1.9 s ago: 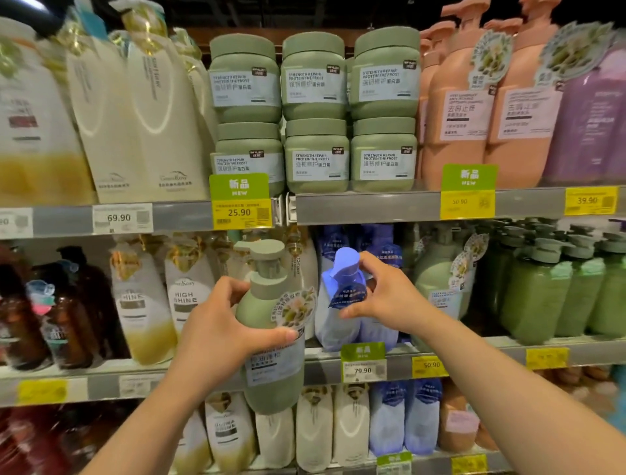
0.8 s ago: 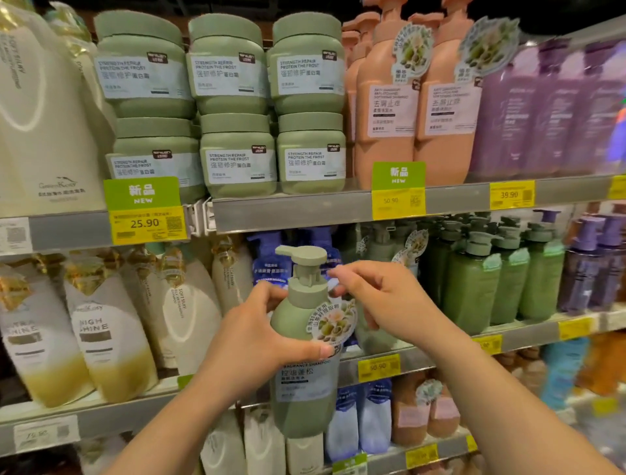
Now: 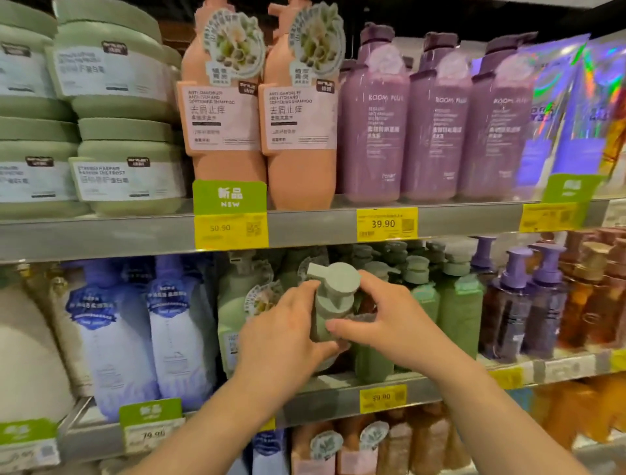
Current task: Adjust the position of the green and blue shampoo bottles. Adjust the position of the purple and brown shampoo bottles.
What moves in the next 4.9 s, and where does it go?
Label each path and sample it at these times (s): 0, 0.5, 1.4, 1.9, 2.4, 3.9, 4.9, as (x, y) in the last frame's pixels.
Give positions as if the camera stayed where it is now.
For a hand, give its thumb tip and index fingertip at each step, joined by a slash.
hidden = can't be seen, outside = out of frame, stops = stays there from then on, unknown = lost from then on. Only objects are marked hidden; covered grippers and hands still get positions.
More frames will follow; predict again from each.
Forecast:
pale green pump bottle with round tag: (331, 323) (312, 328) (311, 335) stops
purple pump bottle: (544, 306) (544, 306) (544, 306) (544, 306) (544, 306) (550, 309) (529, 310)
left hand: (351, 335)/(317, 274) (324, 323)/(296, 293) (334, 332)/(312, 284) (462, 413)/(445, 362) (603, 384)/(568, 350) (543, 281)/(495, 272) (535, 291)/(491, 269)
right hand: (328, 325)/(327, 284) (301, 289)/(323, 287) (360, 284)/(360, 274) (472, 387)/(464, 380) (608, 366)/(597, 365) (565, 283)/(547, 269) (533, 291)/(536, 280)

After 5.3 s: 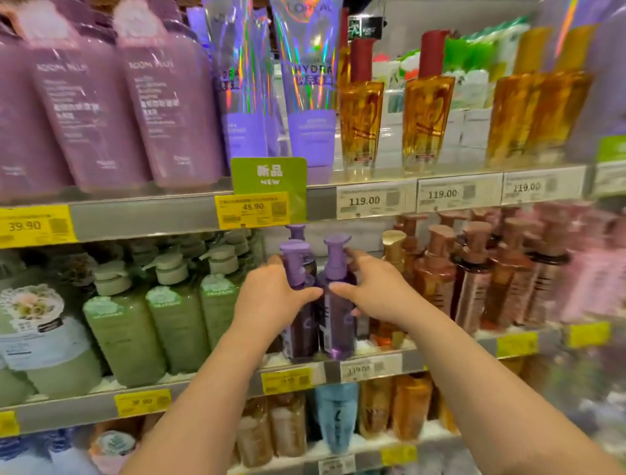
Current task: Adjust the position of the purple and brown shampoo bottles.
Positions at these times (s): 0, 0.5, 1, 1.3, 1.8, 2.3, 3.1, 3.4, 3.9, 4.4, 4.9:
purple pump bottle: (298, 311) (297, 312) (299, 311) (299, 312) (298, 312) (298, 292) (298, 292) (298, 292) (295, 308) (311, 306) (335, 303)
purple pump bottle: (337, 306) (337, 306) (340, 305) (343, 305) (338, 305) (392, 293) stops
amber bottle with gold pump: (390, 289) (390, 289) (390, 289) (390, 289) (390, 289) (390, 289) (390, 298) (388, 298) (387, 299) (416, 287) (435, 287)
left hand: (324, 289)/(289, 266) (316, 287)/(286, 264) (319, 293)/(300, 284) (316, 294)/(300, 287) (312, 296)/(292, 274) (332, 293)/(317, 283) (358, 285)/(338, 286) (341, 293)/(321, 287) (320, 303)/(275, 303) (331, 306)/(294, 308) (354, 301)/(311, 298)
right hand: (331, 282)/(333, 256) (324, 283)/(335, 273) (328, 277)/(341, 270) (327, 276)/(349, 259) (328, 278)/(342, 266) (415, 259)/(414, 261) (381, 270)/(393, 265) (375, 285)/(386, 267) (374, 295)/(389, 260) (407, 278)/(419, 243) (424, 277)/(438, 248)

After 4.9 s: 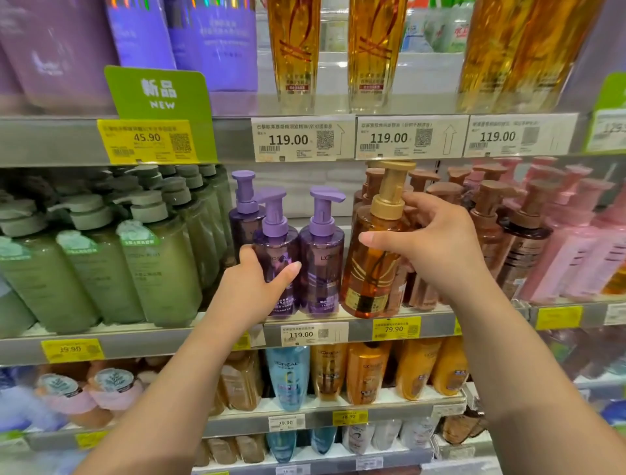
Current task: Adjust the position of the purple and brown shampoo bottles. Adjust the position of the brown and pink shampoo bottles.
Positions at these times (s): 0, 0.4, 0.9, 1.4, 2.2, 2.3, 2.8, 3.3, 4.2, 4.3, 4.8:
purple pump bottle: (278, 262) (297, 259) stops
purple pump bottle: (247, 223) (247, 223) (250, 232) (280, 222) (295, 211) stops
amber bottle with gold pump: (376, 250) (375, 255) (372, 266) (370, 276) (231, 260) (227, 259) (228, 267) stops
orange-brown pump bottle: (399, 279) (399, 279) (399, 279) (399, 279) (399, 279) (399, 279) (399, 279) (399, 279) (428, 254) (439, 252) (436, 254)
dark brown pump bottle with copper label: (432, 255) (432, 255) (432, 255) (432, 255) (432, 255) (432, 255) (432, 255) (432, 255) (465, 254) stops
left hand: (297, 261)/(256, 255) (319, 262)/(276, 251) (267, 248)/(237, 234) (277, 264)/(281, 233) (192, 311)/(208, 285) (189, 310)/(201, 279) (217, 305)/(207, 256) (316, 282)/(310, 271) (417, 237)/(371, 227) (430, 230)/(369, 207) (410, 237)/(386, 219)
right hand: (362, 237)/(383, 204) (361, 240)/(378, 198) (359, 254)/(377, 210) (357, 264)/(373, 221) (198, 271)/(230, 219) (195, 269)/(226, 219) (198, 255)/(217, 224) (364, 241)/(364, 247) (426, 235)/(446, 224) (437, 222)/(448, 221) (435, 222)/(447, 220)

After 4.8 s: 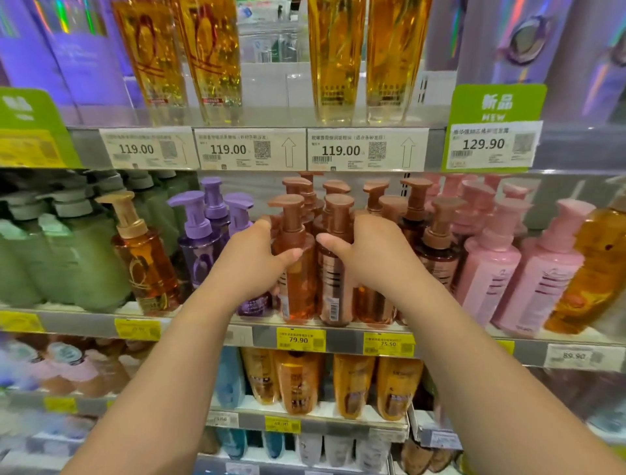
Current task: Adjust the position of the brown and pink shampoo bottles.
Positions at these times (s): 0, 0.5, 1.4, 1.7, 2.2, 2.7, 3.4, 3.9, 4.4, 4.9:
orange-brown pump bottle: (294, 266) (293, 267) (295, 263) (293, 265) (292, 265) (291, 267) (291, 254) stops
dark brown pump bottle with copper label: (335, 269) (335, 268) (336, 266) (335, 269) (333, 267) (330, 270) (346, 257) stops
orange-brown pump bottle: (378, 269) (378, 269) (378, 269) (378, 269) (378, 269) (378, 269) (378, 269) (390, 266) (391, 269) (393, 271)
dark brown pump bottle with copper label: (436, 257) (436, 257) (436, 257) (436, 257) (436, 257) (436, 257) (428, 275) (433, 272) (435, 275) (436, 276)
left hand: (302, 247)/(285, 228) (305, 250)/(278, 229) (311, 250)/(287, 231) (306, 249)/(291, 222) (301, 251)/(292, 218) (300, 249)/(289, 231) (375, 258)/(363, 225) (395, 251)/(362, 228) (401, 247)/(363, 231) (416, 237)/(369, 243)
right hand: (321, 233)/(346, 233) (315, 251)/(349, 231) (336, 247)/(343, 239) (312, 248)/(351, 233) (314, 241)/(358, 243) (304, 241)/(354, 256) (434, 252)/(442, 249) (434, 233)/(450, 241) (436, 231)/(459, 231) (425, 246)/(452, 247)

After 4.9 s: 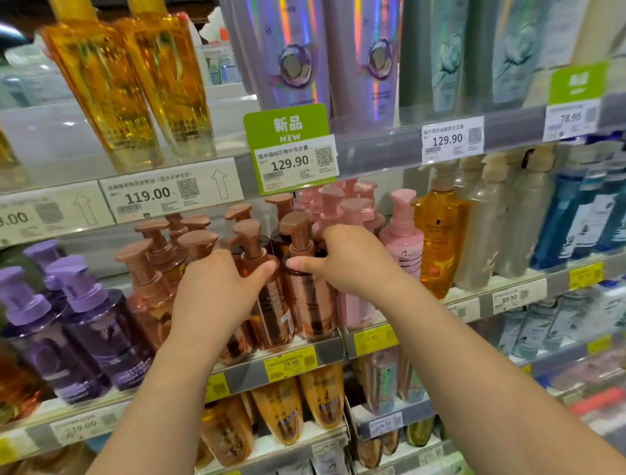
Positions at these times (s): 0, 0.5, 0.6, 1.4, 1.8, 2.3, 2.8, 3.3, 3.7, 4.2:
pink pump bottle: (403, 247) (403, 247) (403, 247) (403, 247) (403, 247) (403, 247) (403, 247) (403, 247) (403, 247) (396, 263)
left hand: (276, 255)/(234, 273) (275, 267)/(245, 278) (287, 262)/(241, 277) (287, 269)/(231, 284) (294, 263)/(243, 280) (284, 272)/(243, 273) (278, 271)/(222, 262) (280, 271)/(234, 277) (299, 273)/(271, 255) (399, 247)/(342, 243)
right hand: (288, 262)/(319, 254) (292, 264)/(309, 255) (291, 264)/(310, 257) (296, 264)/(313, 256) (296, 262)/(313, 254) (296, 262)/(310, 254) (297, 261)/(311, 253) (303, 260)/(307, 247) (411, 223)/(414, 228) (394, 247)/(405, 214)

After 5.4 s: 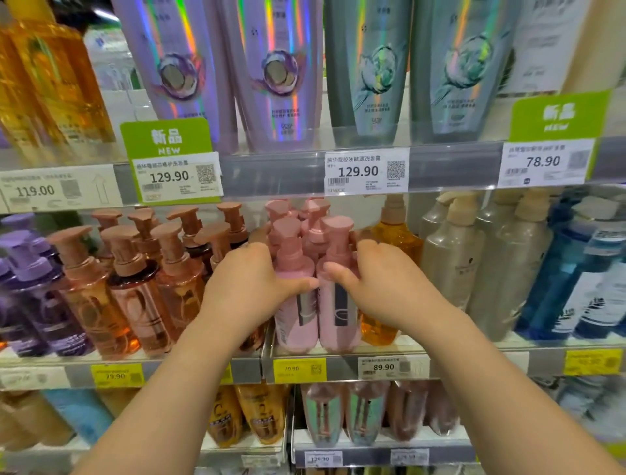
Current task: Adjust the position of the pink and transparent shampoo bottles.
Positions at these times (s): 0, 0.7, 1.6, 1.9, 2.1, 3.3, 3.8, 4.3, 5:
orange bottle with beige pump: (388, 264) (388, 264) (388, 264) (385, 277) (391, 278) (399, 277) stops
translucent beige pump bottle: (451, 260) (451, 260) (451, 260) (451, 260) (451, 260) (456, 279) (470, 283) (473, 281) (480, 281)
left hand: (319, 279)/(272, 258) (304, 280)/(283, 261) (292, 270)/(266, 253) (354, 274)/(342, 264) (388, 262)/(366, 236) (443, 245)/(412, 230) (484, 267)/(443, 230) (506, 243)/(448, 230) (503, 241)/(443, 224)
right hand: (325, 265)/(356, 266) (322, 271)/(349, 262) (391, 231)/(415, 215) (374, 246)/(406, 231) (383, 253)/(404, 223) (466, 239)/(484, 205) (527, 218)/(523, 221) (524, 228)/(545, 220) (509, 255)/(544, 229)

